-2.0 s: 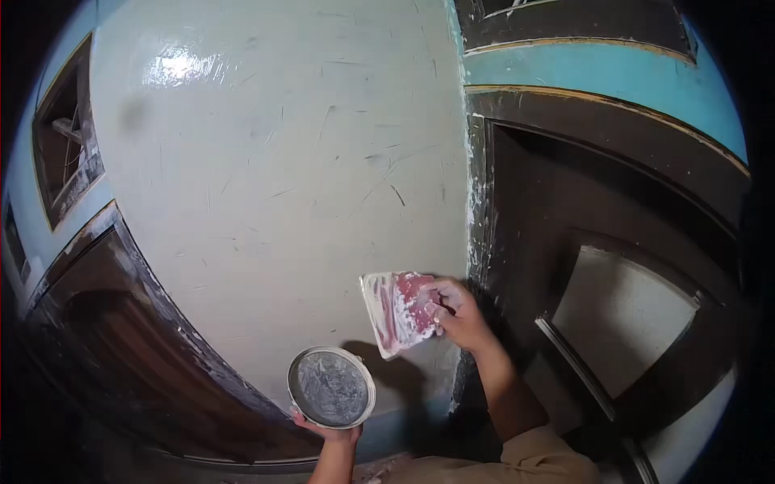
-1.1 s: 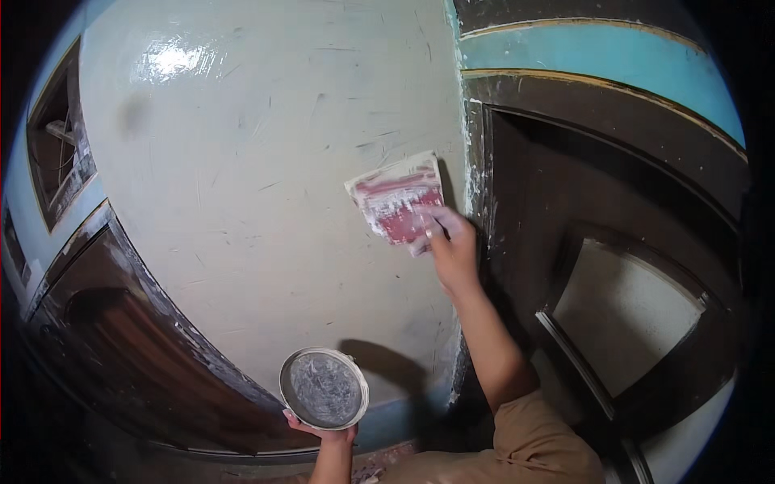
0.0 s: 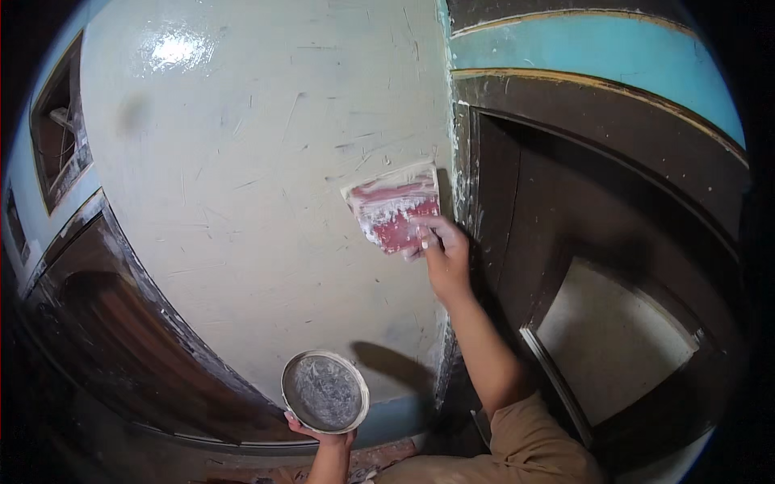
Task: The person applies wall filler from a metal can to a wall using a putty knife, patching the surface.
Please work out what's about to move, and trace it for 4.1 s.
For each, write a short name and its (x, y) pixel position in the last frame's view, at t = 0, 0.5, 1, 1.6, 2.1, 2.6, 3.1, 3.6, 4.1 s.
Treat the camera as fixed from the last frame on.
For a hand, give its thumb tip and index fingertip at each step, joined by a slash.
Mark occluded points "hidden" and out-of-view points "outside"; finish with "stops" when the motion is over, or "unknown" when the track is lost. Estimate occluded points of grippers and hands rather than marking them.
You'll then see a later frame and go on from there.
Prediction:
round metal can of wall filler: (325, 392) (318, 391) (311, 389) (312, 385) (308, 362) (313, 369) (299, 382) (278, 386) hidden
red putty knife: (394, 208) (402, 205) (436, 211) (432, 202) (329, 336) (336, 340) (347, 336) (383, 352) (377, 334)
right hand: (420, 230)/(407, 220) (428, 230)/(417, 220) (449, 245)/(442, 228) (449, 236)/(442, 221) (372, 335)/(360, 305) (378, 350)/(351, 330) (382, 341)/(375, 318) (393, 339)/(398, 326) (429, 317)/(403, 307)

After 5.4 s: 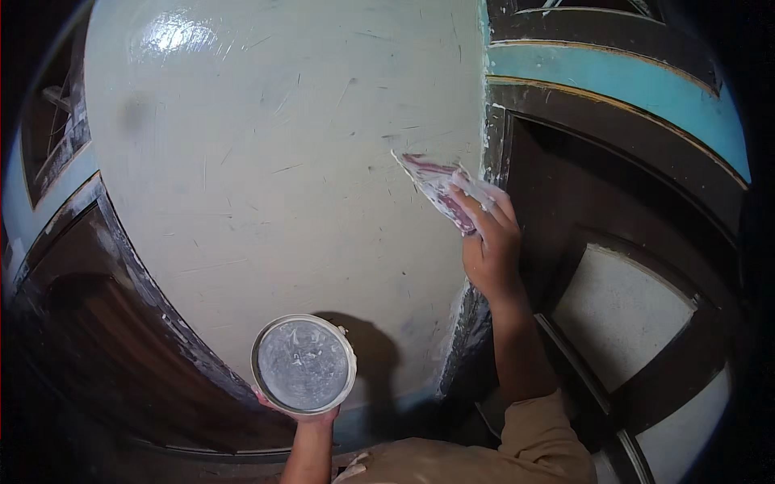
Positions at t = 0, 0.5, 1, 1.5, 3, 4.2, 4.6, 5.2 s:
round metal can of wall filler: hidden (308, 360) (309, 361) (301, 362) (282, 361) (296, 357) (322, 375) (336, 395)
red putty knife: (440, 189) (437, 201) (438, 197) (431, 235) (413, 293) (408, 266) (401, 291) (415, 285)
right hand: (461, 220)/(449, 186) (449, 228)/(431, 209) (444, 223)/(428, 207) (434, 250)/(422, 235) (416, 309)/(406, 300) (411, 292)/(401, 281) (404, 312)/(395, 302) (420, 310)/(423, 302)

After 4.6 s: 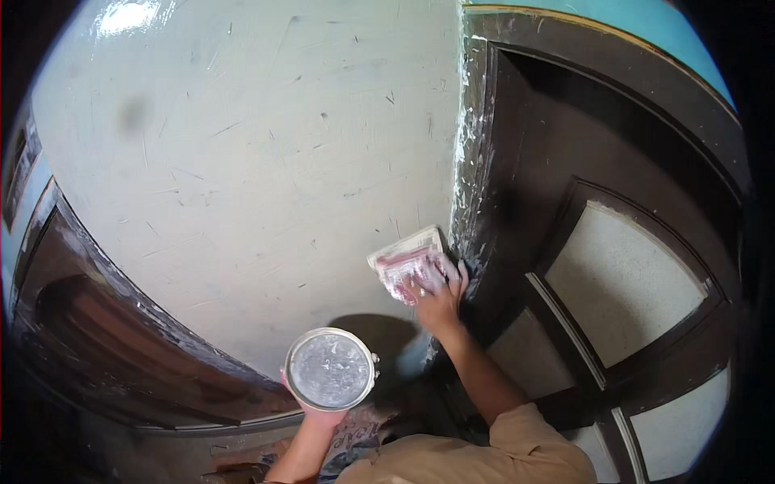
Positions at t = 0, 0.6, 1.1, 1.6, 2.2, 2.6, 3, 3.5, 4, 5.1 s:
round metal can of wall filler: (331, 369) (352, 387) (347, 399) (347, 391) (350, 397) (351, 397) (353, 398) (336, 390) (326, 362) (320, 370)
red putty knife: (408, 264) (423, 255) (393, 244) (411, 251) (408, 267) (408, 267) (403, 263) (410, 258) (375, 289) (417, 263)
left hand: (282, 368)/(333, 339) (304, 395)/(339, 361) (299, 407)/(335, 372) (298, 397)/(333, 365) (301, 404)/(342, 368) (304, 404)/(342, 370) (304, 404)/(343, 370) (284, 398)/(318, 361) (266, 381)/(297, 337) (265, 384)/(296, 339)
right hand: (415, 287)/(403, 278) (432, 283)/(433, 273) (409, 263)/(405, 253) (422, 269)/(416, 262) (419, 285)/(415, 274) (424, 281)/(416, 277) (420, 279)/(414, 276) (434, 273)/(429, 259) (407, 317)/(385, 307) (431, 276)/(429, 267)

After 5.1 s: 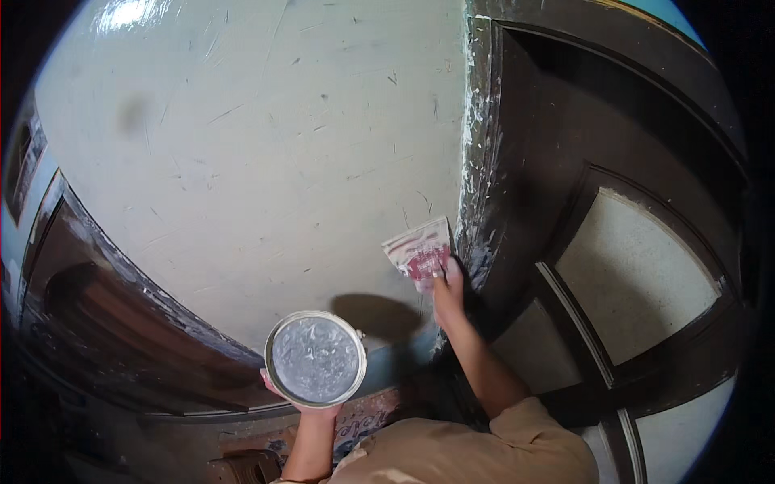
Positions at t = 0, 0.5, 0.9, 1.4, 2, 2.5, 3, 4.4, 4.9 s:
round metal can of wall filler: (316, 358) (318, 362) (320, 362) (323, 363) (325, 363) stops
red putty knife: (420, 250) (424, 258) (423, 267) (410, 231) (425, 203) (422, 219) (425, 221) (406, 288) (427, 253)
right hand: (434, 265)/(432, 255) (433, 274)/(432, 260) (438, 278)/(437, 268) (430, 251)/(430, 232) (444, 223)/(436, 216) (438, 240)/(433, 227) (440, 248)/(436, 232) (434, 288)/(430, 261) (441, 267)/(445, 248)

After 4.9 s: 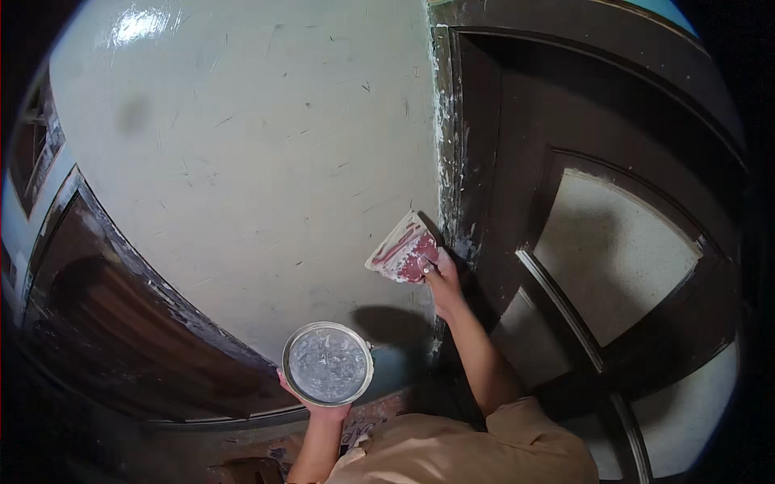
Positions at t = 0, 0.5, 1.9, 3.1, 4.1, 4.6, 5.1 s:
red putty knife: (403, 250) (402, 250) (400, 263) (392, 324) (405, 264) (402, 257) (407, 265)
right hand: (419, 261)/(420, 244) (414, 266)/(416, 249) (412, 273)/(411, 269) (427, 319)/(408, 303) (406, 276)/(405, 271) (403, 272)/(402, 267) (407, 279)/(406, 276)

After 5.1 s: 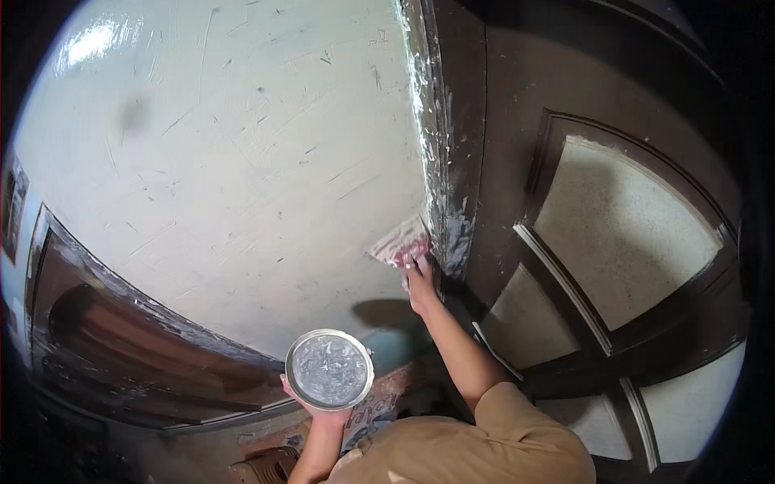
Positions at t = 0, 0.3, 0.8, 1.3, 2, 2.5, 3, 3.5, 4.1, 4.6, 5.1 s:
round metal can of wall filler: (329, 369) (330, 371) (325, 369) (326, 366) (330, 357) (330, 359) (328, 359) (329, 362) (341, 353) stops
red putty knife: (403, 243) (409, 296) (340, 258) (263, 138) (276, 74) (243, 161) (189, 163) (150, 178) (173, 180) (124, 7) hidden
left hand: (278, 378)/(312, 345) (280, 380)/(312, 347) (278, 382)/(305, 345) (279, 391)/(304, 337) (287, 387)/(306, 332) (291, 387)/(310, 332) (291, 387)/(306, 335) (295, 391)/(309, 337) (306, 381)/(321, 329) (304, 385)/(318, 331) (304, 388)/(317, 337)
right hand: (404, 258)/(403, 254) (416, 309)/(414, 307) (363, 256)/(362, 240) (289, 111)/(285, 94) (311, 39)/(294, 17) (268, 99)/(248, 84) (196, 114)/(194, 91) (153, 122)/(140, 108) (173, 106)/(160, 91) unknown

